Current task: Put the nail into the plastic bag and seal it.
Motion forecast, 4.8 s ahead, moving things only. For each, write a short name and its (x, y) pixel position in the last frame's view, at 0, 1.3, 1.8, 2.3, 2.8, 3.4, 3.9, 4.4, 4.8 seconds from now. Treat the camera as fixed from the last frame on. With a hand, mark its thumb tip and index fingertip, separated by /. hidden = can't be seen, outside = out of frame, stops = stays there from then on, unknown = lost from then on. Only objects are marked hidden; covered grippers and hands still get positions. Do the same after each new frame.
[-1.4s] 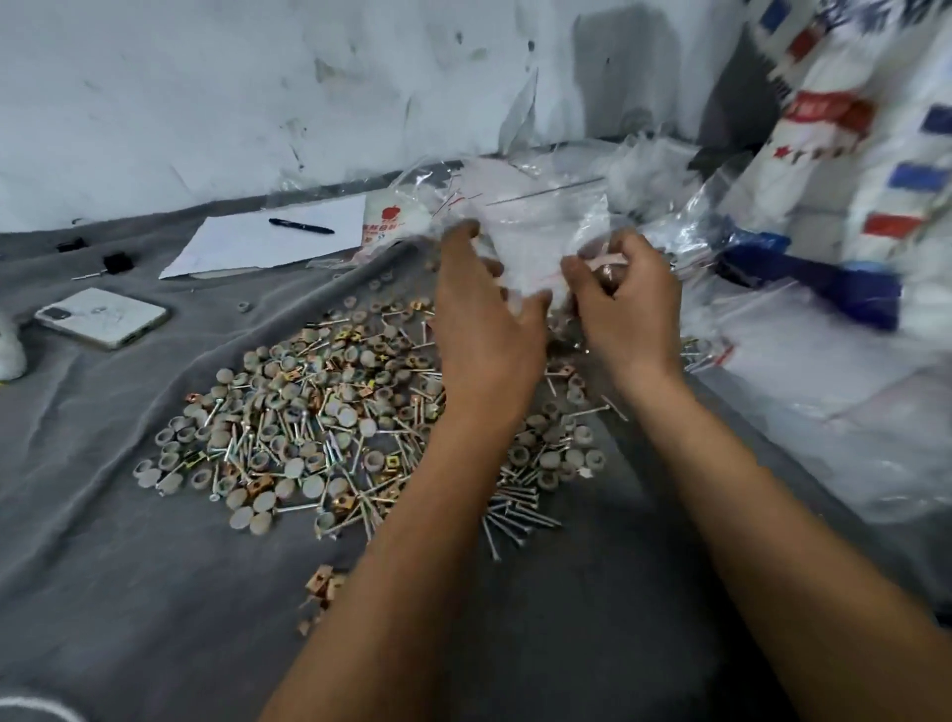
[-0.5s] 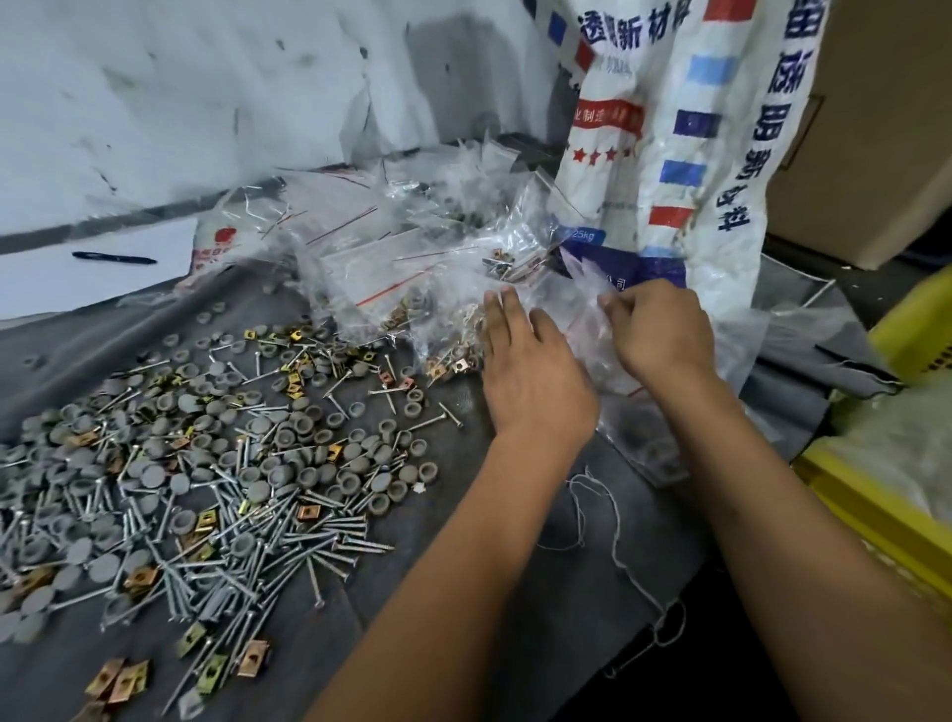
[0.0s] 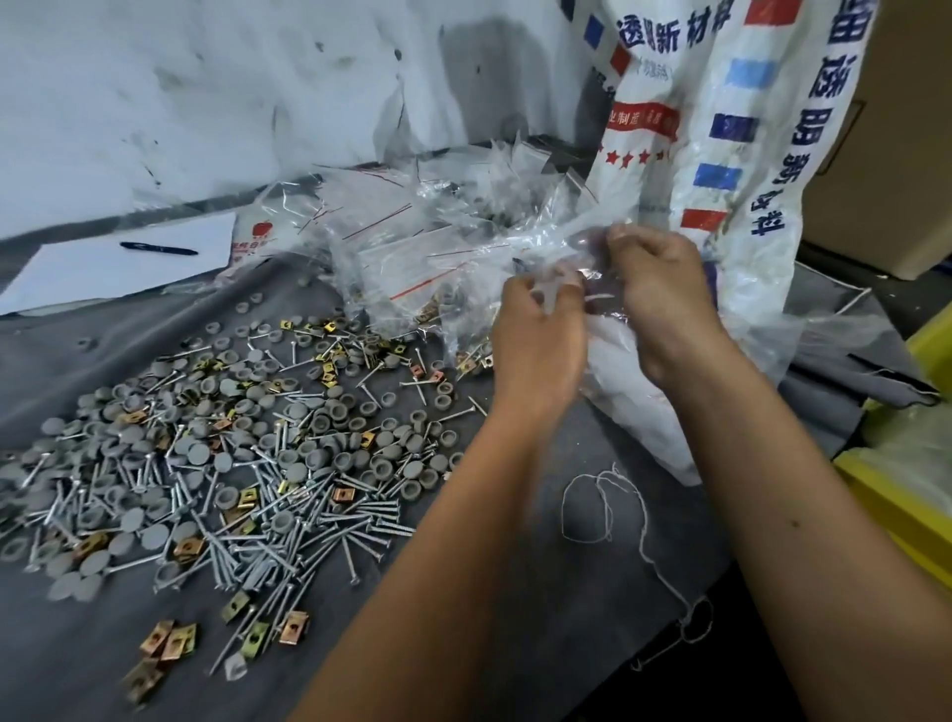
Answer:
small clear zip bag: (573, 268) (140, 400) (142, 409) (146, 392) (152, 395) (187, 381) (198, 402) (200, 395) (112, 394)
left hand: (572, 278)/(555, 276) (75, 405)/outside (164, 415)/(199, 440) (184, 413)/(203, 425) (193, 420)/(204, 427) (214, 426)/(223, 438) (208, 430)/(189, 440) (216, 434)/(199, 440) (85, 434)/(57, 430)
right hand: (619, 232)/(579, 249) (225, 407)/(225, 415) (201, 461)/(227, 455) (190, 454)/(234, 460) (196, 428)/(214, 462) (219, 401)/(235, 442) (222, 433)/(246, 457) (225, 432)/(230, 427) (204, 428)/(222, 417)

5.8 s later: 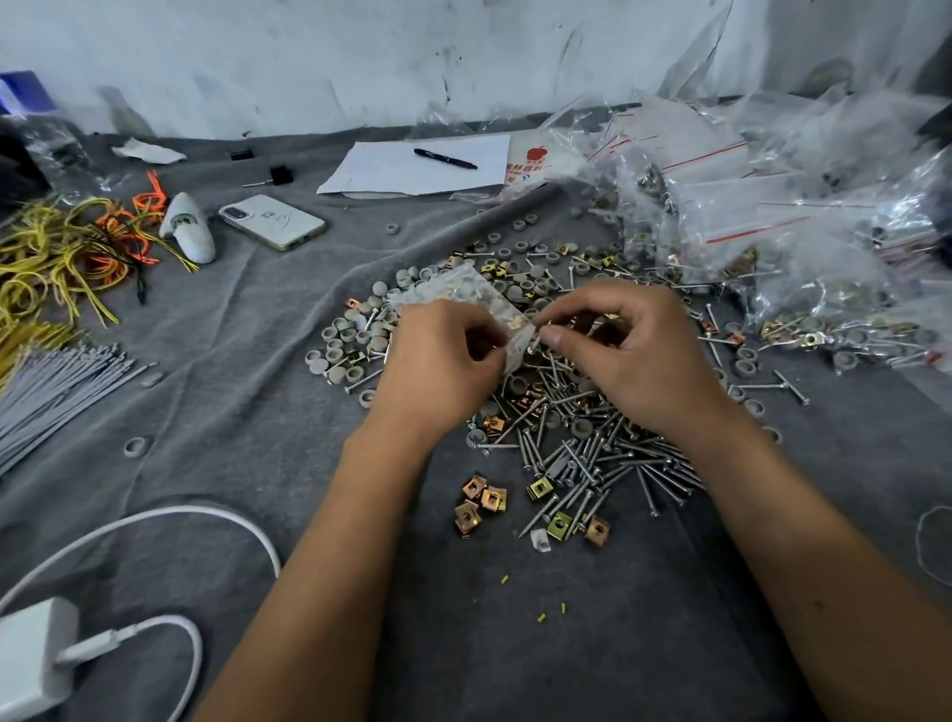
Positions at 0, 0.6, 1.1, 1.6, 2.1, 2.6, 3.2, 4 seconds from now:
small clear zip bag: (473, 298) (523, 327) (508, 327) (513, 333) (527, 339) (508, 326) (512, 326) (534, 333)
left hand: (497, 349)/(507, 343) (506, 320)/(508, 317) (485, 328)/(491, 322) (495, 331)/(501, 330) (515, 336)/(520, 332) (484, 316)/(488, 311) (492, 321)/(494, 317) (520, 329)/(520, 325)
right hand: (543, 332)/(539, 321) (534, 338)/(528, 319) (528, 370)/(571, 376) (575, 296)/(567, 285) (540, 338)/(544, 322) (556, 316)/(546, 304) (535, 365)/(556, 366) (539, 335)/(558, 329)

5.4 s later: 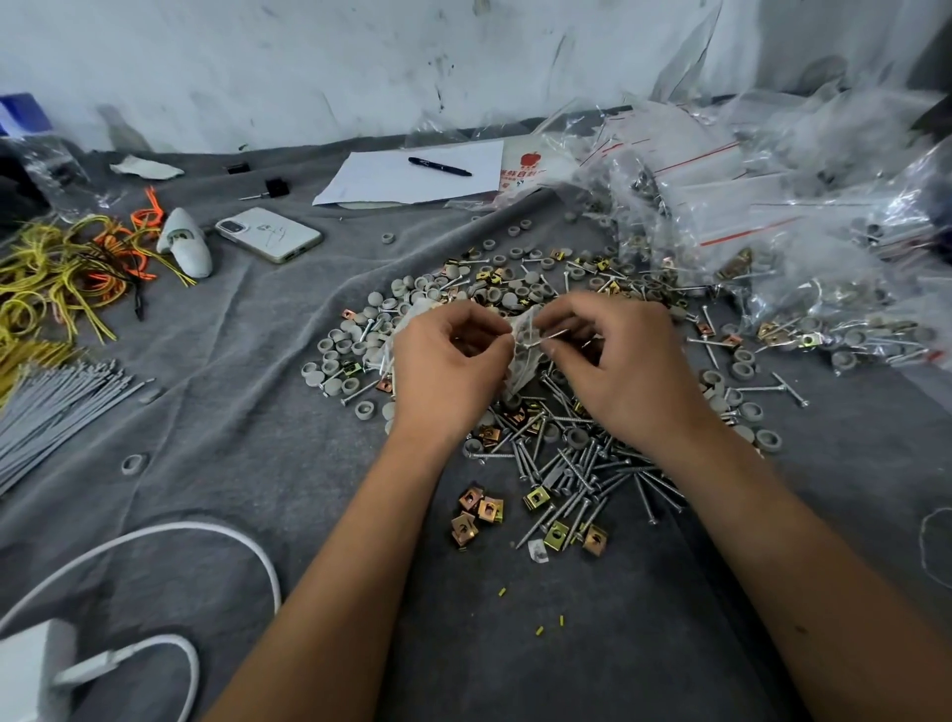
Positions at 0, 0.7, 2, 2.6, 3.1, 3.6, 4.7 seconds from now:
small clear zip bag: (521, 345) (524, 342) (522, 341) (514, 335) (466, 323) (479, 327) (517, 358)
silver nail: hidden hidden (551, 319) (516, 341) hidden hidden hidden
left hand: (505, 338)/(509, 335) (509, 334)/(514, 328) (506, 336)/(511, 331) (493, 327)/(499, 321) (446, 308)/(449, 297) (459, 312)/(462, 302) (512, 339)/(512, 333)
right hand: (544, 340)/(537, 322) (531, 352)/(522, 334) (560, 319)/(568, 304) (526, 351)/(510, 334) (479, 420)/(470, 407) (488, 428)/(500, 412) (530, 366)/(522, 342)

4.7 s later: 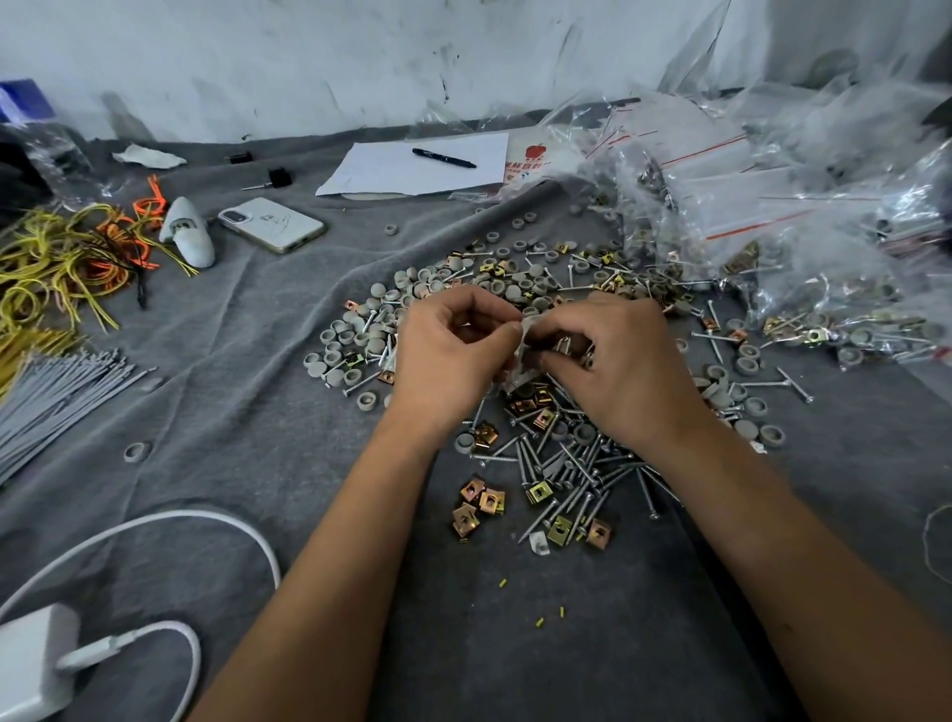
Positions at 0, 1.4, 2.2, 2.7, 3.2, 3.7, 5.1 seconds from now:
small clear zip bag: (521, 350) (521, 337) (445, 318) (519, 339) (496, 322) (480, 316) (504, 324)
left hand: (516, 331)/(516, 325) (506, 327)/(505, 322) (407, 313)/(413, 299) (501, 329)/(503, 324) (475, 310)/(476, 303) (460, 309)/(463, 297) (481, 318)/(483, 312)
right hand: (534, 359)/(525, 334) (526, 349)/(529, 328) (524, 352)/(520, 335) (524, 346)/(521, 321) (520, 340)/(529, 330) (460, 463)/(454, 439) (515, 334)/(513, 314)

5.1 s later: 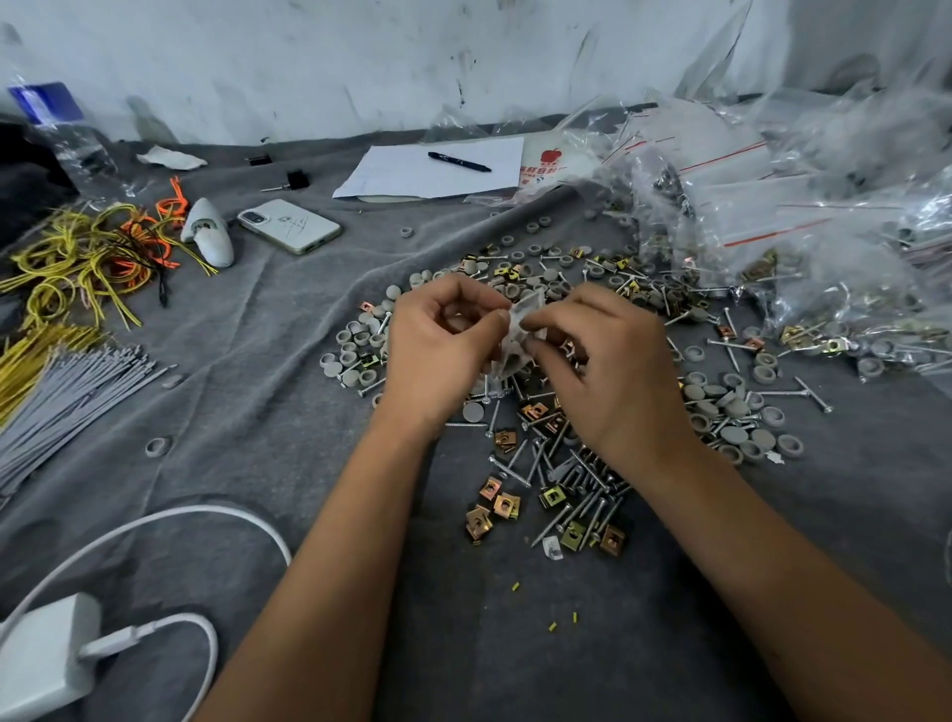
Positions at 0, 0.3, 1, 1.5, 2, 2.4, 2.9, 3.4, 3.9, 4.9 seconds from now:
small clear zip bag: (519, 327) (486, 319) (510, 314) (515, 337) (488, 322) (479, 320) (459, 304) (375, 284) (271, 264) (307, 301)
left hand: (497, 321)/(499, 316) (462, 305)/(468, 293) (489, 315)/(493, 306) (513, 320)/(514, 311) (464, 301)/(470, 290) (452, 297)/(461, 284) (433, 284)/(436, 269) (333, 253)/(331, 239) (229, 246)/(228, 225) (279, 293)/(273, 281)
right hand: (530, 338)/(529, 318) (481, 404)/(472, 391) (518, 345)/(521, 334) (526, 357)/(517, 341) (529, 347)/(535, 340) (576, 331)/(574, 324) (535, 355)/(529, 333) (510, 363)/(511, 335) (391, 377)/(394, 367) (373, 335)/(360, 348)

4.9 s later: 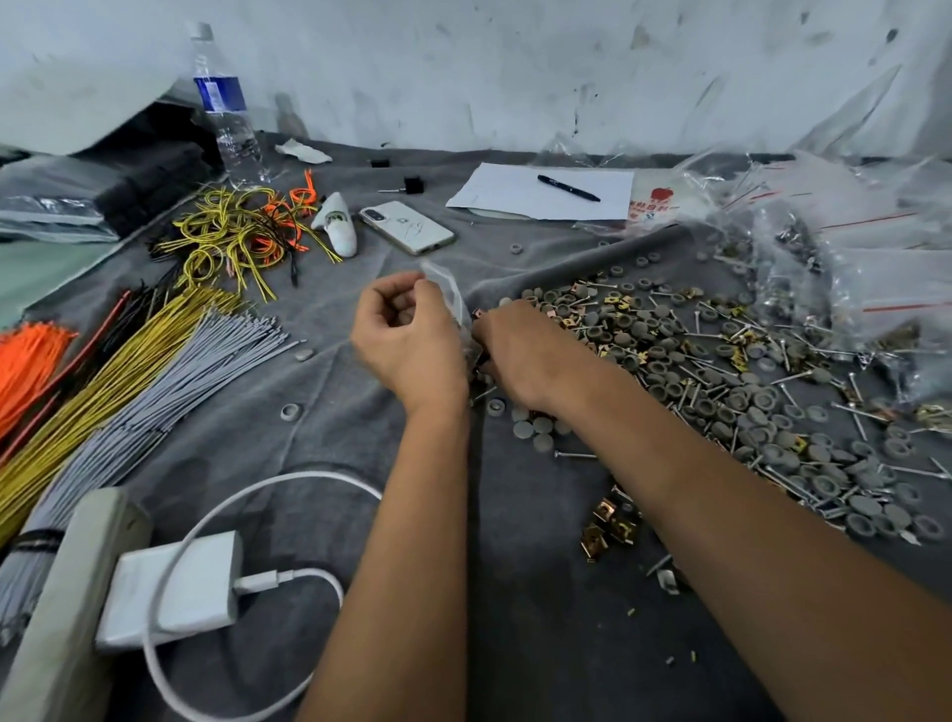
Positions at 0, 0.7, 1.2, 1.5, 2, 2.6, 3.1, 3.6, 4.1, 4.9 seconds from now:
small clear zip bag: (448, 302) (592, 355) (588, 358) (582, 348) (537, 326) (491, 299) (476, 294) (604, 346) (602, 340) (552, 310)
brass square clip nut: hidden hidden hidden hidden hidden hidden (616, 339) (630, 318) hidden hidden
left hand: (423, 291)/(425, 280) (588, 348)/(586, 337) (573, 330)/(578, 316) (560, 323)/(564, 310) (519, 295)/(516, 291) (480, 268)/(464, 272) (474, 259)/(454, 260) (595, 334)/(592, 327) (586, 330)/(592, 318) (540, 297)/(541, 286)
right hand: (497, 343)/(481, 353) (626, 342)/(621, 319) (614, 361)/(616, 355) (618, 352)/(617, 347) (575, 401)/(557, 378) (605, 357)/(595, 345) (624, 345)/(613, 320) (641, 327)/(639, 314) (649, 320)/(637, 318) (593, 372)/(595, 355)

